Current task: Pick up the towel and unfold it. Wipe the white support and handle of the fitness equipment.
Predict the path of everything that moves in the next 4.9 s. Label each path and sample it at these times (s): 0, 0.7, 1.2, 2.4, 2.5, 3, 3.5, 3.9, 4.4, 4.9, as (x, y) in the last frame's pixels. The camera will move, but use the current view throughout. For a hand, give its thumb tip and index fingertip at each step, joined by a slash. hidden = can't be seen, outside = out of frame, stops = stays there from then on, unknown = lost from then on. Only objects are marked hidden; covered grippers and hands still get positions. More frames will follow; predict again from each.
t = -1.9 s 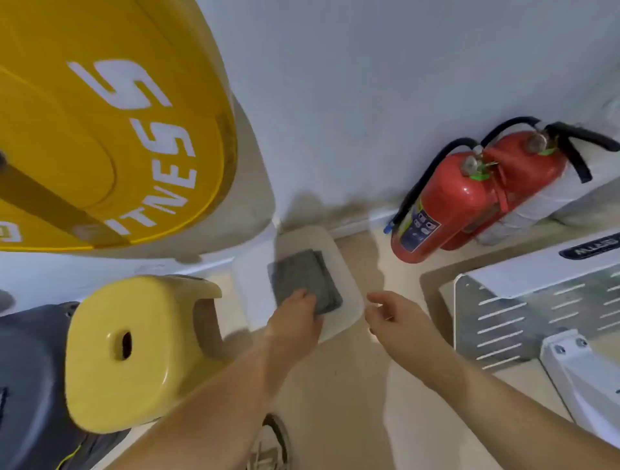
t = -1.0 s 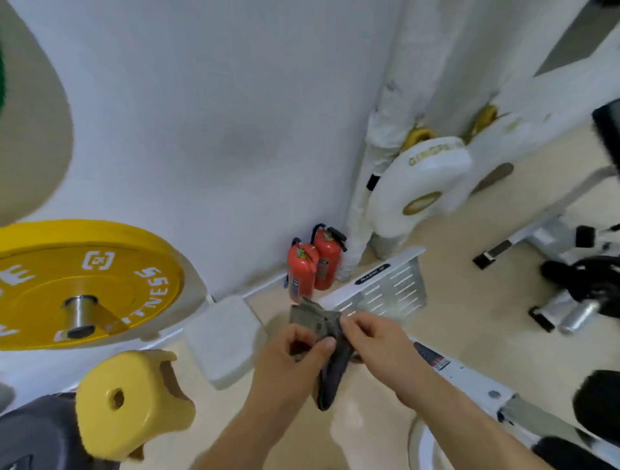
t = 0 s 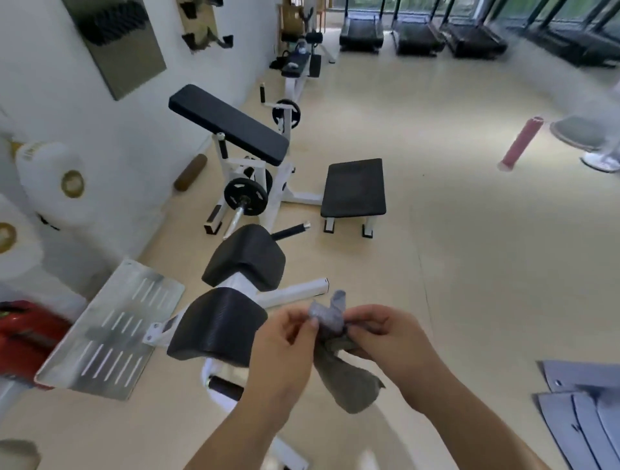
gray towel: (339, 357) (449, 171) (474, 100) (406, 44) (394, 45) (345, 48) (309, 67) (270, 92) (274, 106) (282, 108)
left hand: (312, 322)/(321, 321) (451, 144)/(454, 142) (451, 104)/(449, 109) (401, 42)/(397, 40) (389, 44)/(386, 42) (340, 46)/(339, 45) (305, 67)/(301, 65) (273, 92)/(266, 92) (281, 103)/(275, 109) (287, 105)/(281, 109)
right hand: (357, 336)/(345, 325) (454, 169)/(446, 162) (466, 83)/(464, 87) (400, 39)/(399, 38) (388, 39)/(387, 39) (342, 37)/(338, 39) (301, 53)/(298, 56) (266, 78)/(258, 79) (258, 89)/(260, 90) (258, 88)/(260, 90)

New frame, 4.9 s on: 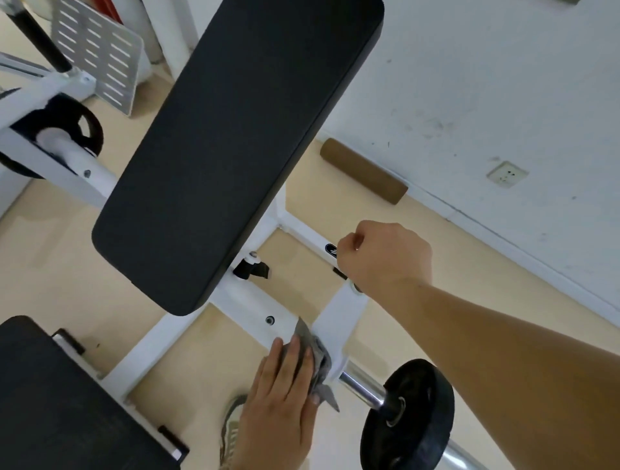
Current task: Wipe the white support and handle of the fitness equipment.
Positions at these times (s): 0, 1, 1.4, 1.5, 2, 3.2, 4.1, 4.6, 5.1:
gray towel: (313, 360) (353, 306) (334, 323) (350, 297) (348, 305) (285, 326) (302, 331) (296, 318) (276, 310)
left hand: (313, 392)/(308, 351) (348, 310)/(342, 277) (336, 326)/(321, 289) (344, 293)/(339, 281) (352, 321)/(339, 283) (282, 323)/(290, 305) (301, 333)/(307, 323) (294, 343)/(306, 327) (275, 338)/(280, 305)
right hand: (358, 234)/(364, 252) (353, 228)/(363, 250) (355, 230)/(365, 251) (356, 229)/(367, 251) (353, 228)/(362, 246) (295, 298)/(310, 293) (304, 311)/(311, 286) stops

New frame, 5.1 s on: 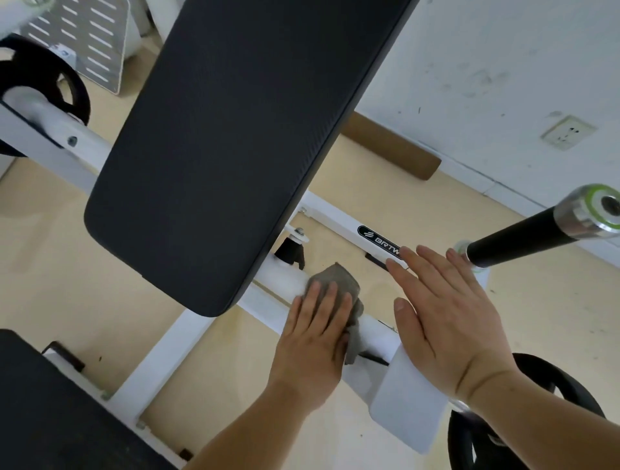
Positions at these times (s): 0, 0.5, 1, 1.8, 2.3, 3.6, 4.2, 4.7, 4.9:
gray towel: (337, 300) (317, 288) (338, 300) (310, 285) (349, 292) (448, 316) (488, 420) (443, 351) hidden
left hand: (341, 338)/(342, 294) (330, 289)/(277, 290) (342, 290)/(309, 307) (338, 285)/(279, 287) (353, 292)/(334, 289) (439, 334)/(464, 303) outside/(527, 447) (475, 400)/(454, 357) (464, 356)/(441, 361)
right hand: (402, 297)/(394, 267) (402, 297)/(394, 269) (403, 298)/(393, 272) (403, 298)/(392, 277) (406, 299)/(393, 278) (496, 291)/(466, 257) (574, 407)/(558, 376) (550, 403)/(549, 386) (546, 403)/(552, 378)

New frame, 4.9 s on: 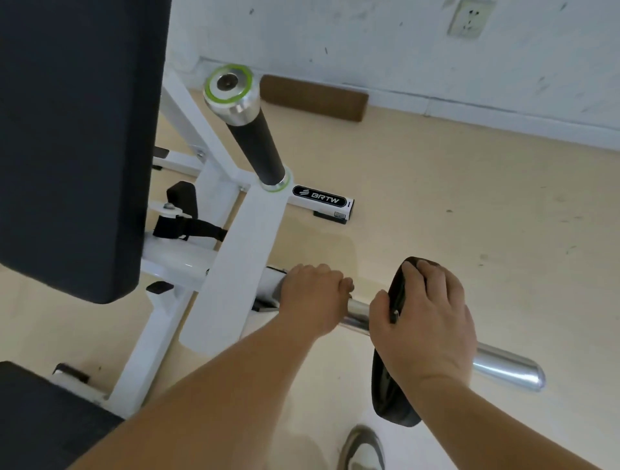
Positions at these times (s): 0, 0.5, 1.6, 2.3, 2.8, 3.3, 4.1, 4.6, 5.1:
gray towel: hidden hidden (268, 395) (210, 352) (208, 322) (195, 330) (274, 334) (265, 319) (234, 345)
left hand: (343, 276)/(337, 287) (334, 274)/(331, 287) (246, 395)/(262, 369) (191, 348)/(179, 316) (203, 332)/(186, 303) (204, 329)/(218, 316) (255, 314)/(271, 311) (254, 306)/(268, 305) (213, 329)/(230, 314)
right hand: (387, 294)/(409, 271) (388, 294)/(414, 267) (353, 315)/(363, 278) (207, 317)/(203, 275) (213, 322)/(203, 278) (193, 307)/(204, 314) (177, 346)/(209, 294) (184, 335)/(209, 295) (178, 342)/(209, 295)

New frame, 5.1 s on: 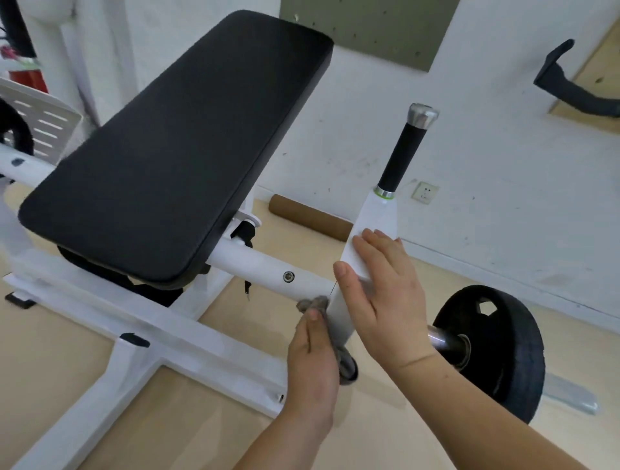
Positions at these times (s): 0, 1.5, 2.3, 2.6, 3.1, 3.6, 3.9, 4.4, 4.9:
gray towel: (327, 334) (370, 309) (334, 362) (327, 365) (329, 368) (314, 395) (326, 372) (316, 429) (329, 363)
left hand: (310, 311)/(329, 297) (365, 251)/(353, 221) (357, 251)/(347, 233) (369, 256)/(353, 255) (295, 365)/(297, 362) (289, 382)/(281, 374) (279, 384)/(268, 370) (314, 389)/(326, 406) (316, 344)/(309, 325)
right hand: (348, 260)/(355, 242) (381, 310)/(383, 280) (339, 358)/(348, 337) (334, 364)/(345, 341) (340, 362)/(331, 346) (320, 387)/(327, 366) (337, 373)/(332, 351) (316, 402)/(319, 399) (356, 376)/(341, 380)

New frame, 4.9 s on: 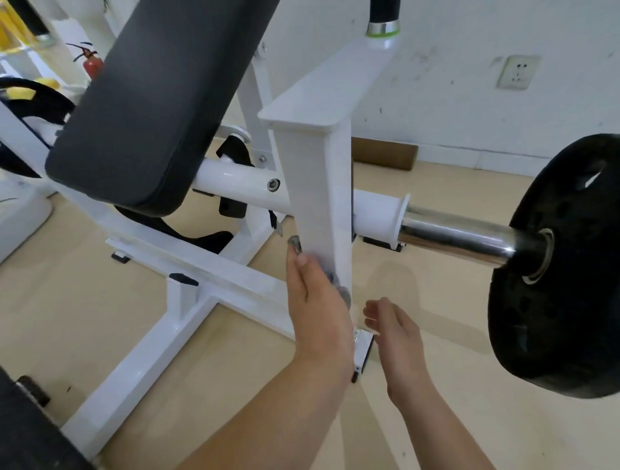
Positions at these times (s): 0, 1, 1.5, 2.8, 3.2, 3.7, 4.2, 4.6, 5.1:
gray towel: (329, 281) (301, 302) (365, 398) (351, 369) (347, 412) (343, 358) (348, 360) (320, 327) (372, 360)
left hand: (306, 257)/(303, 240) (327, 286)/(297, 263) (362, 386)/(364, 376) (324, 398)/(317, 383) (328, 379)/(335, 380) (362, 367)/(336, 352) (361, 372)/(347, 358) (336, 331)/(319, 317) (369, 366)/(377, 356)
right hand: (385, 303)/(366, 308) (363, 330)/(355, 339) (359, 375)/(354, 361) (356, 394)/(348, 369) (352, 397)/(343, 397) (385, 378)/(355, 356) (383, 376)/(357, 354) (365, 347)/(349, 328) (393, 361)/(378, 368)

